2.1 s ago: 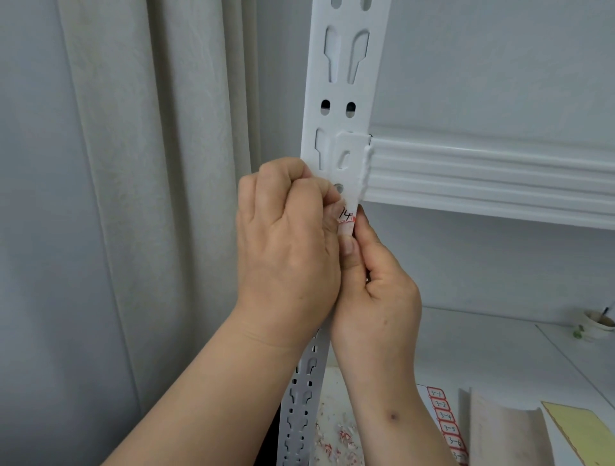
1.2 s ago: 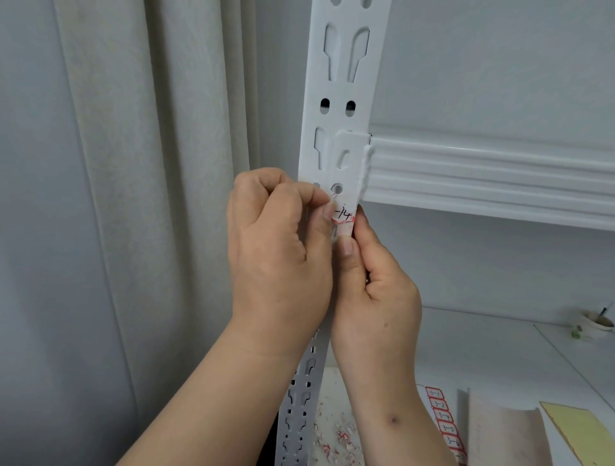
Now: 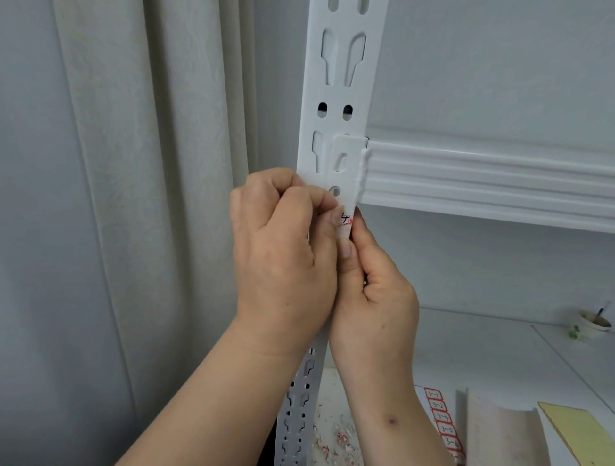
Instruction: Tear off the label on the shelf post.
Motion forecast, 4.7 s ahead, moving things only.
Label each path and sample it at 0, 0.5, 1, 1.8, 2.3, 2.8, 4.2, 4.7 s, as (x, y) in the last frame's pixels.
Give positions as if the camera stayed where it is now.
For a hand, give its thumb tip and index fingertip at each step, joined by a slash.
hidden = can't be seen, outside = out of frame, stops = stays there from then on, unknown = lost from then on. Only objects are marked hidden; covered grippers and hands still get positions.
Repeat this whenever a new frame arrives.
white and red paper label piece: (341, 213) (335, 212) (335, 213) (337, 212) (338, 212) (324, 214) (326, 215) (322, 211)
left hand: (321, 207)/(320, 206) (318, 217)/(317, 217) (320, 216)/(318, 214) (342, 201)/(325, 196) (322, 206)/(321, 208) (308, 219)/(309, 213) (313, 216)/(306, 212) (302, 209)/(300, 210)

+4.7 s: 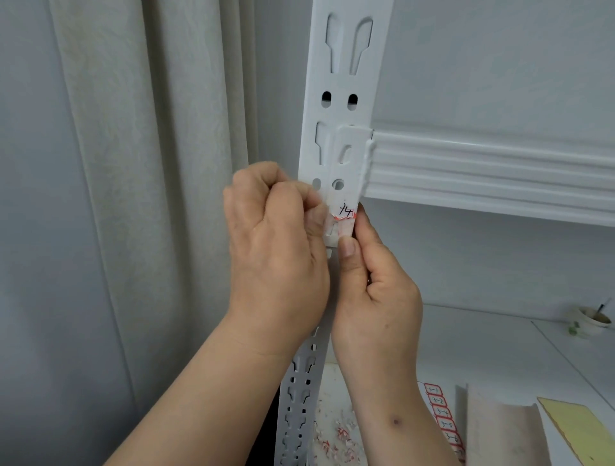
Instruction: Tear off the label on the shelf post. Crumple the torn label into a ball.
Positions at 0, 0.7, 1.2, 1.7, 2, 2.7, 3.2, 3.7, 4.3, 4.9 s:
white and red paper label piece: (326, 205) (311, 216) (329, 270) (368, 335) (380, 350) (421, 345) (373, 351) (366, 355) (358, 360) (353, 361)
left hand: (305, 203)/(303, 204) (308, 217)/(310, 221) (326, 266)/(329, 279) (386, 335)/(355, 326) (375, 348)/(378, 346) (359, 350)/(360, 345) (371, 366)/(374, 357) (374, 368)/(371, 372) (339, 357)/(362, 355) (375, 378)/(352, 361)
right hand: (350, 239)/(355, 199) (350, 239)/(354, 198) (351, 271)/(347, 241) (380, 351)/(372, 320) (376, 362)/(368, 338) (428, 348)/(420, 340) (367, 357)/(372, 340) (382, 355)/(370, 371) (369, 355)/(353, 360) (352, 367)/(342, 363)

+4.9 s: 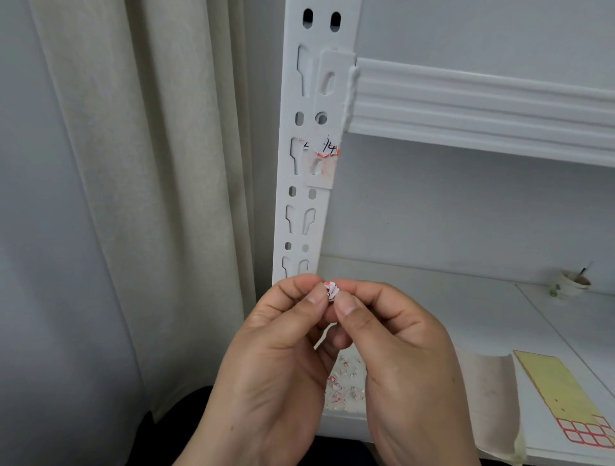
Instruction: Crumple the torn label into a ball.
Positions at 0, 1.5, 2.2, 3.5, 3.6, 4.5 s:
white and red paper label piece: (331, 290) (330, 300) (338, 306) (342, 315) (346, 316) (367, 334)
left hand: (351, 305)/(330, 290) (354, 329)/(336, 300) (353, 323)/(339, 314) (348, 324)/(336, 325) (363, 335)/(337, 325) (333, 320)/(331, 318)
right hand: (331, 297)/(320, 291) (329, 303)/(318, 316) (342, 312)/(331, 331) (346, 306)/(339, 331) (353, 305)/(344, 333) (379, 312)/(364, 342)

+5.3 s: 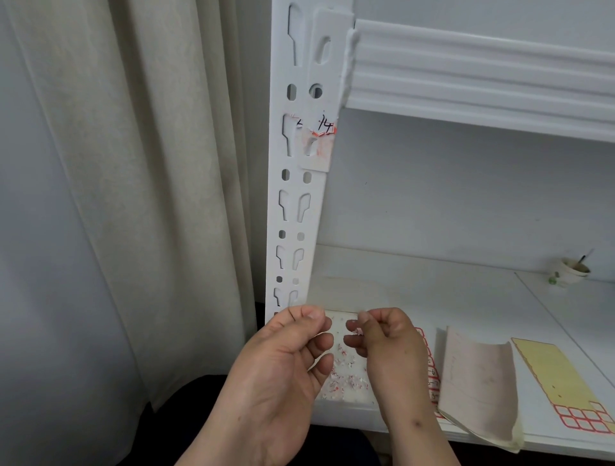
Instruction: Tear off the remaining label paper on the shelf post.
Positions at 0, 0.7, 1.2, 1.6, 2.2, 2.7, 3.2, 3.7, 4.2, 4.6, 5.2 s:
left hand: (327, 316)/(324, 313) (324, 320)/(321, 318) (309, 225)/(301, 222) (318, 142)/(276, 86) (311, 155)/(290, 90) (316, 148)/(293, 87) (319, 149)/(290, 88) (318, 151)/(286, 91) (318, 147)/(287, 91) stops
right hand: (365, 310)/(359, 316) (364, 329)/(355, 311) (342, 251)/(339, 235) (322, 135)/(332, 133) (332, 126)/(329, 139) (328, 132)/(325, 141) (322, 123)/(322, 136) (322, 137)/(341, 141) (322, 142)/(322, 144) (315, 130)/(322, 129) (323, 133)/(323, 134)

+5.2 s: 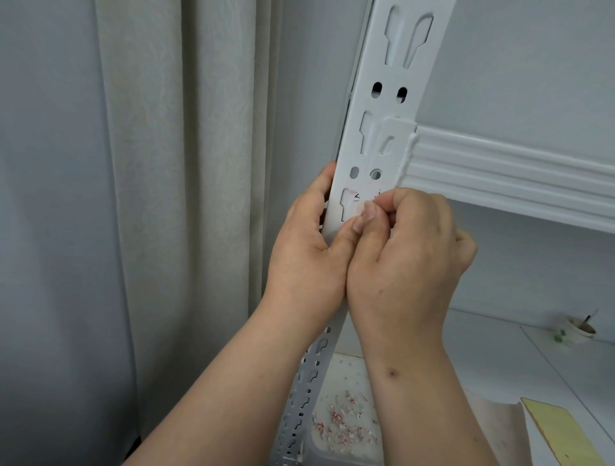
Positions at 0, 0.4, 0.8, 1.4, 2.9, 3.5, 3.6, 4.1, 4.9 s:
label remnant with handwritten 4: (382, 202) (382, 202) (381, 201) (379, 199) (391, 195) hidden hidden hidden (385, 294)
left hand: (371, 215)/(343, 163) (367, 217)/(341, 160) (362, 220)/(339, 160) (359, 220)/(343, 160) (360, 219)/(335, 160) (359, 217)/(339, 160) (359, 217)/(339, 160) (364, 218)/(337, 160) (354, 219)/(333, 161)
right hand: (378, 205)/(376, 205) (388, 211)/(385, 213) (381, 203)/(375, 205) (377, 208)/(379, 201) (401, 202)/(398, 202) (386, 196)/(378, 200) (386, 196)/(378, 201) (388, 197)/(379, 203) (377, 292)/(382, 299)

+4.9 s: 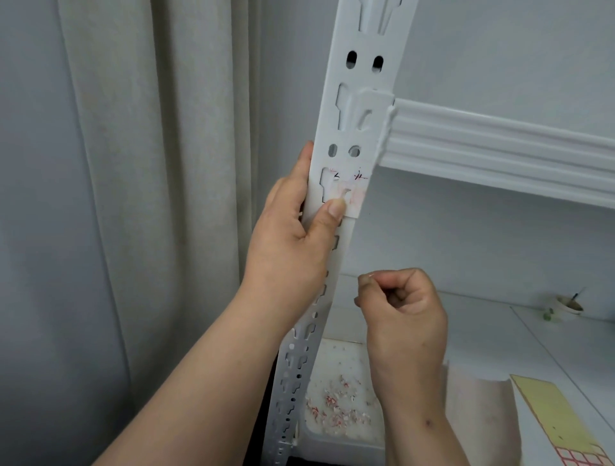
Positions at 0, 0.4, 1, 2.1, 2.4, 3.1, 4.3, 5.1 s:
left hand: (336, 201)/(313, 142) (325, 235)/(302, 183) (348, 347)/(368, 320) (362, 357)/(380, 346) (372, 342)/(391, 344) (338, 188)/(331, 129) (333, 186)/(328, 143) (335, 176)/(331, 142)
right hand: (363, 275)/(367, 282) (366, 276)/(366, 277) (377, 312)/(385, 327) (389, 330)/(391, 323) (396, 296)/(382, 305) (354, 182)/(339, 163) (354, 192)/(345, 164) (353, 193)/(355, 155)

